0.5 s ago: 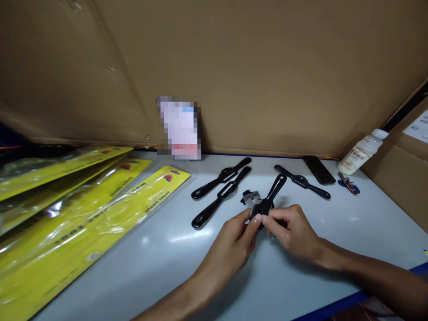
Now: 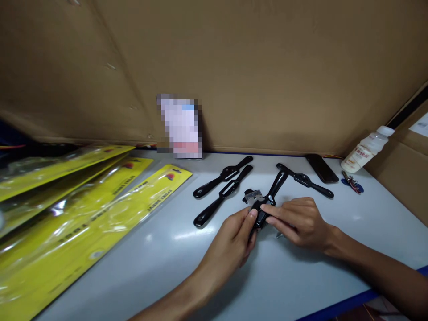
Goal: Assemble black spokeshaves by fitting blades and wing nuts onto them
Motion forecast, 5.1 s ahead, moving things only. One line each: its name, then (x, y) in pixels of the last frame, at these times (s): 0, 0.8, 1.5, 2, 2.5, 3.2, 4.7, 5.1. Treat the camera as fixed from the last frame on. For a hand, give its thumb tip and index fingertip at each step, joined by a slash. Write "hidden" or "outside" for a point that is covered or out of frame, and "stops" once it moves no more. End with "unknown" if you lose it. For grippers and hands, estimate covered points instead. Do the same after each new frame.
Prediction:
black spokeshave body: (261, 214) (247, 198) (250, 198) (264, 212) (266, 225) (267, 225) hidden (270, 234)
slotted steel blade: (256, 209) (241, 194) (242, 195) (258, 207) (259, 212) (260, 218) hidden hidden
black cap plate: (261, 213) (246, 196) (248, 196) (263, 210) (265, 222) (266, 223) hidden (269, 231)
silver wing nut: hidden hidden hidden (278, 201) (264, 212) (263, 214) (265, 221) (268, 223)
left hand: (264, 208)/(259, 227) (247, 196)/(246, 217) (246, 197)/(247, 220) (264, 209)/(253, 229) (268, 219)/(257, 237) (269, 220)/(270, 225) unknown
right hand: (270, 218)/(262, 209) (284, 187)/(285, 197) (264, 223)/(267, 218) (278, 199)/(276, 202) (269, 210)/(263, 213) (271, 214)/(263, 220) (269, 218)/(264, 224) (267, 227)/(266, 224)

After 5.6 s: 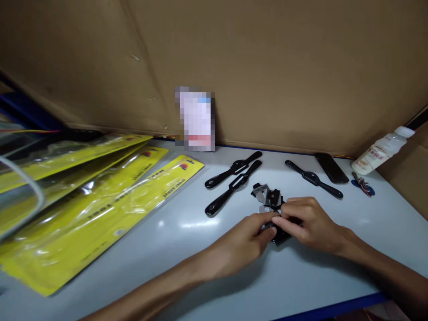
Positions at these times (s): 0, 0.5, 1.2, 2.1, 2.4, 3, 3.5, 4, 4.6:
left hand: (283, 227)/(290, 234) (282, 227)/(290, 230) (283, 231)/(286, 237) (283, 230)/(287, 228) (281, 228)/(283, 225) (281, 225)/(285, 227) (282, 227)/(280, 235) (283, 227)/(284, 234) (284, 228)/(286, 235)
right hand: (277, 215)/(288, 229) (282, 221)/(270, 222) (276, 226)/(282, 237) (294, 205)/(296, 216) (293, 217)/(290, 226) (293, 219)/(293, 229) (287, 224)/(283, 234) (290, 217)/(278, 220) (294, 220)/(287, 231)

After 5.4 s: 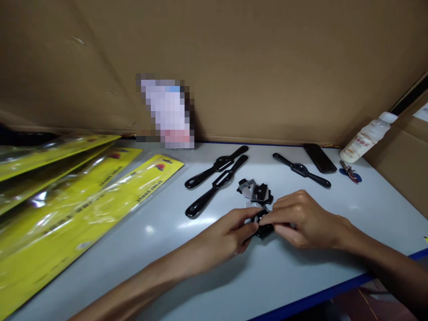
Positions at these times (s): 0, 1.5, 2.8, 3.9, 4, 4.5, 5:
black spokeshave body: (264, 226) (262, 220) (286, 167) (278, 173) stops
black spokeshave body: (223, 180) (223, 180) (224, 175) (234, 174) (233, 175) (237, 178) (239, 179)
black cap plate: (263, 223) (262, 215) (286, 166) hidden hidden hidden hidden
black cap plate: (261, 193) (261, 193) (261, 193) (262, 193) (263, 197) (272, 188) (270, 192)
left hand: (268, 224)/(275, 228) (263, 219)/(267, 217) (226, 182)/(215, 185) (233, 176)/(226, 188) (231, 177)/(226, 189) (235, 180)/(231, 200) (236, 180)/(228, 201)
right hand: (276, 220)/(263, 231) (262, 213)/(268, 213) (296, 163)/(298, 174) (260, 195)/(266, 189) (265, 192)/(271, 189) (279, 179)/(283, 187) (279, 181)/(286, 191)

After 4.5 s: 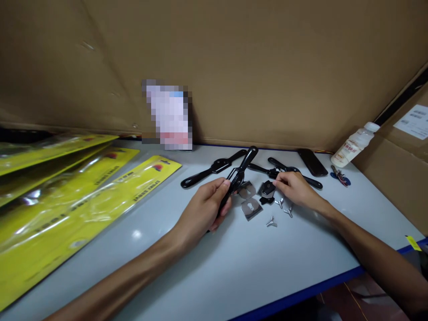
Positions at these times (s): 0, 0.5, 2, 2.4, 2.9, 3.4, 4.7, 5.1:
black spokeshave body: (235, 179) (236, 180) (252, 184) (238, 189) (215, 167) (217, 169) (246, 181) (247, 181)
slotted steel blade: (247, 190) (247, 190) (247, 190) (247, 190) (247, 190) (245, 189) (237, 184) (236, 185)
left hand: (232, 181)/(229, 200) (234, 181)/(226, 201) (232, 171)/(243, 175) (258, 199)/(247, 230) (223, 166)/(227, 191) (223, 167)/(227, 190) (241, 178)/(239, 199) (245, 185)/(242, 201)
right hand: (274, 181)/(278, 189) (274, 184)/(280, 192) (265, 181)/(288, 194) (244, 223)/(244, 227) (261, 188)/(262, 184) (244, 194)/(244, 177) (250, 188)/(259, 193) (251, 189)/(256, 194)

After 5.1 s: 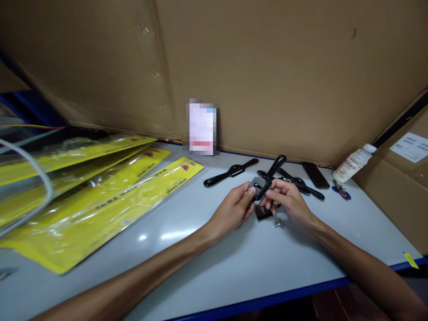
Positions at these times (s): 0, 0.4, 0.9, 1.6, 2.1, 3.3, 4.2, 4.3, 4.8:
black spokeshave body: (261, 185) (260, 186) (260, 186) (250, 183) (258, 191) (255, 187) (265, 203) (266, 207) (263, 209)
slotted steel blade: (257, 185) (256, 187) (257, 187) (250, 180) (257, 188) (254, 185) (261, 199) (262, 202) (262, 203)
black cap plate: (276, 196) (276, 196) (276, 196) (276, 196) (276, 196) (277, 196) (270, 195) (268, 200) (269, 202)
left hand: (260, 188)/(256, 201) (261, 187)/(257, 201) (261, 188)/(255, 200) (248, 185)/(242, 194) (255, 191)/(250, 202) (252, 189)/(248, 198) (263, 200)/(255, 211) (265, 204)/(256, 215) (267, 200)/(259, 215)
right hand: (264, 192)/(267, 197) (264, 193)/(268, 198) (266, 190)/(268, 197) (286, 207)/(290, 205) (285, 202)/(282, 199) (277, 200)/(275, 193) (277, 193)/(278, 196) (274, 197)/(272, 200) (268, 198)/(269, 201)

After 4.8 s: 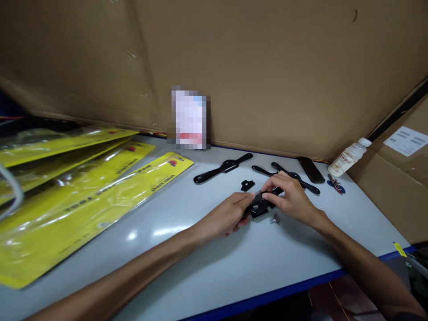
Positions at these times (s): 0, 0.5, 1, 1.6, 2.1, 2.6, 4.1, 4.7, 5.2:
black cap plate: (263, 198) (261, 198) (270, 183) (264, 190) (258, 201) (261, 200) (262, 204) stops
left hand: (262, 196)/(253, 212) (263, 205)/(256, 211) (262, 203)/(251, 209) (254, 198)/(247, 209) (255, 194)/(248, 210) (257, 200)/(255, 208) (263, 206)/(252, 216) stops
right hand: (263, 194)/(264, 197) (260, 196)/(258, 196) (272, 181)/(269, 174) (266, 186)/(269, 183) (260, 193)/(265, 196) (264, 208)/(256, 189) (264, 201)/(268, 206) stops

